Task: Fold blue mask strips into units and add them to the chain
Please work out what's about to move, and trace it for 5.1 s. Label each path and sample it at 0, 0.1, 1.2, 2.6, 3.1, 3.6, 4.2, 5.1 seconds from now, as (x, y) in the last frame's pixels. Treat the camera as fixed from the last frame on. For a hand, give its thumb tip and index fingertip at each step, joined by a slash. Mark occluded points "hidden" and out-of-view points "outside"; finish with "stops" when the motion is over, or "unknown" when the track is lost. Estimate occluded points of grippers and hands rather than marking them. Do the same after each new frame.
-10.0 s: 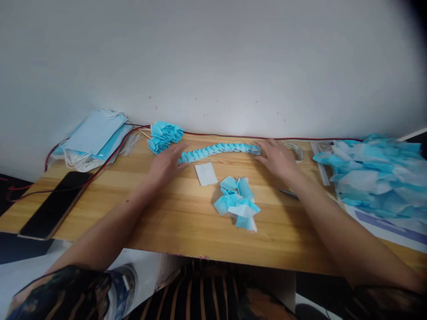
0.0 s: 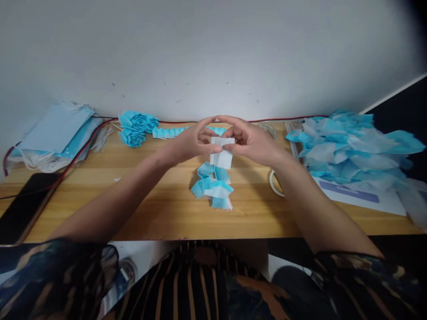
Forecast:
white and blue mask piece: (222, 152) (218, 146) (216, 141) (218, 143) (221, 141) (220, 141) (219, 141) (206, 146)
white-handled scissors: (276, 180) (276, 180) (276, 180) (276, 180) (276, 180) (276, 180) (276, 180) (282, 172)
left hand: (223, 152)/(221, 128) (226, 143)/(221, 137) (216, 142)/(214, 138) (218, 149)/(218, 138) (218, 144)/(216, 134) (218, 146)/(217, 152) (213, 144)/(213, 150) (200, 137)/(194, 124)
right hand: (223, 147)/(215, 118) (226, 137)/(223, 108) (228, 146)/(227, 147) (223, 151)/(222, 133) (224, 149)/(222, 143) (224, 149)/(222, 143) (223, 150)/(220, 144) (283, 182)/(280, 173)

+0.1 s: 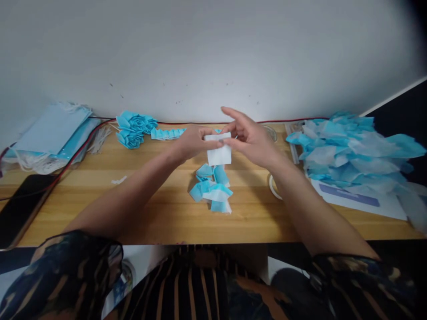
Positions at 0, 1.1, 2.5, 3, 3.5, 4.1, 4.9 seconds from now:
white and blue mask piece: (218, 149) (216, 143) (217, 146) (221, 144) (220, 143) (219, 143) (206, 148)
white-handled scissors: (274, 183) (274, 183) (274, 183) (274, 183) (274, 183) (274, 183) (283, 175)
left hand: (226, 146)/(221, 140) (216, 145)/(214, 141) (218, 151)/(218, 140) (218, 147)/(216, 136) (218, 149)/(217, 155) (213, 146)/(212, 153) (200, 139)/(193, 126)
right hand: (226, 140)/(223, 111) (228, 149)/(227, 150) (223, 154)/(222, 136) (224, 152)/(222, 145) (224, 152)/(222, 145) (223, 153)/(220, 147) (284, 186)/(280, 176)

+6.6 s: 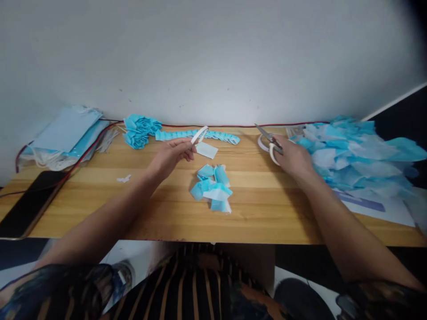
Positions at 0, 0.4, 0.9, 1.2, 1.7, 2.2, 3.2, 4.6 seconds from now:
white-handled scissors: (271, 143) (234, 142) (227, 161) (228, 166) (225, 167) (225, 167) (222, 170) (225, 167)
thin white tape roll: (199, 135) (193, 138) (193, 137) (197, 138) (201, 142) (201, 143) (203, 144) (202, 136)
left hand: (195, 143)/(196, 148) (188, 144)/(191, 149) (186, 143)/(194, 151) (190, 148)/(200, 154) (194, 155)/(202, 158) (194, 154)/(201, 157) (196, 150)/(195, 160) (178, 141)/(194, 155)
right hand: (271, 148)/(268, 140) (231, 152)/(226, 144) (235, 172)/(218, 174) (229, 179)/(213, 178) (226, 179)/(212, 178) (225, 182)/(211, 179) (219, 186)/(207, 179) (218, 182)/(211, 169)

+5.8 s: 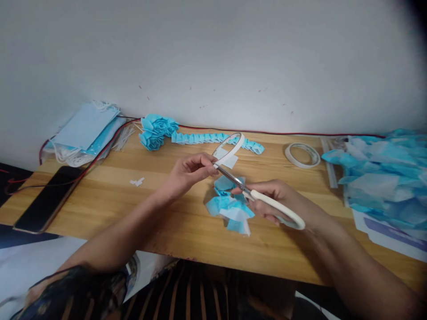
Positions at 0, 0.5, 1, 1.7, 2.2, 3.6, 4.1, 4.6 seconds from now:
white-handled scissors: (252, 193) (252, 193) (251, 193) (251, 190) (252, 189) (251, 195) (251, 198) (245, 201)
thin white tape roll: (229, 149) (228, 147) (227, 148) (226, 146) (220, 142) (224, 152) (230, 163) (223, 157)
left hand: (218, 169)/(213, 174) (219, 170)/(213, 175) (218, 168)/(213, 175) (215, 167)/(212, 170) (213, 167)/(212, 170) (219, 163)/(218, 152) (209, 158)/(224, 171) (216, 163)/(216, 171)
right hand: (247, 205)/(229, 195) (250, 206)/(227, 196) (246, 206)/(227, 198) (245, 202)/(228, 191) (246, 201)/(229, 190) (244, 208)/(228, 197) (244, 214)/(230, 201) (235, 214)/(228, 197)

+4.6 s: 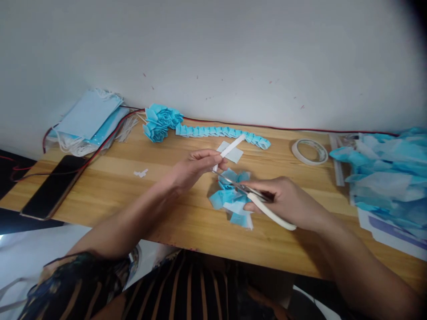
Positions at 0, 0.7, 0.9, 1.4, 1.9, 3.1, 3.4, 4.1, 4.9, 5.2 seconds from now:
white-handled scissors: (251, 195) (267, 193) (277, 176) (266, 179) (258, 183) (257, 183) (256, 183) (252, 183) (337, 224) (320, 219)
thin white tape roll: (230, 149) (208, 129) (216, 139) (228, 139) (238, 148) (239, 150) (237, 149) (235, 148) (283, 159) (279, 164)
left hand: (223, 156)/(222, 164) (203, 133)/(205, 143) (212, 140)/(220, 145) (218, 151)/(219, 149) (226, 165)/(231, 162) (227, 163)/(226, 168) (226, 163)/(225, 169) (225, 162)/(227, 164) (272, 160)/(276, 161) (252, 138)/(257, 135)
right hand: (240, 208)/(232, 191) (243, 208)/(234, 185) (289, 192)/(245, 174) (280, 188)/(239, 180) (274, 195)/(240, 200) (267, 194)/(236, 189) (264, 193)/(235, 190) (246, 196)/(231, 193) (362, 223)/(336, 238) (346, 215)/(332, 229)

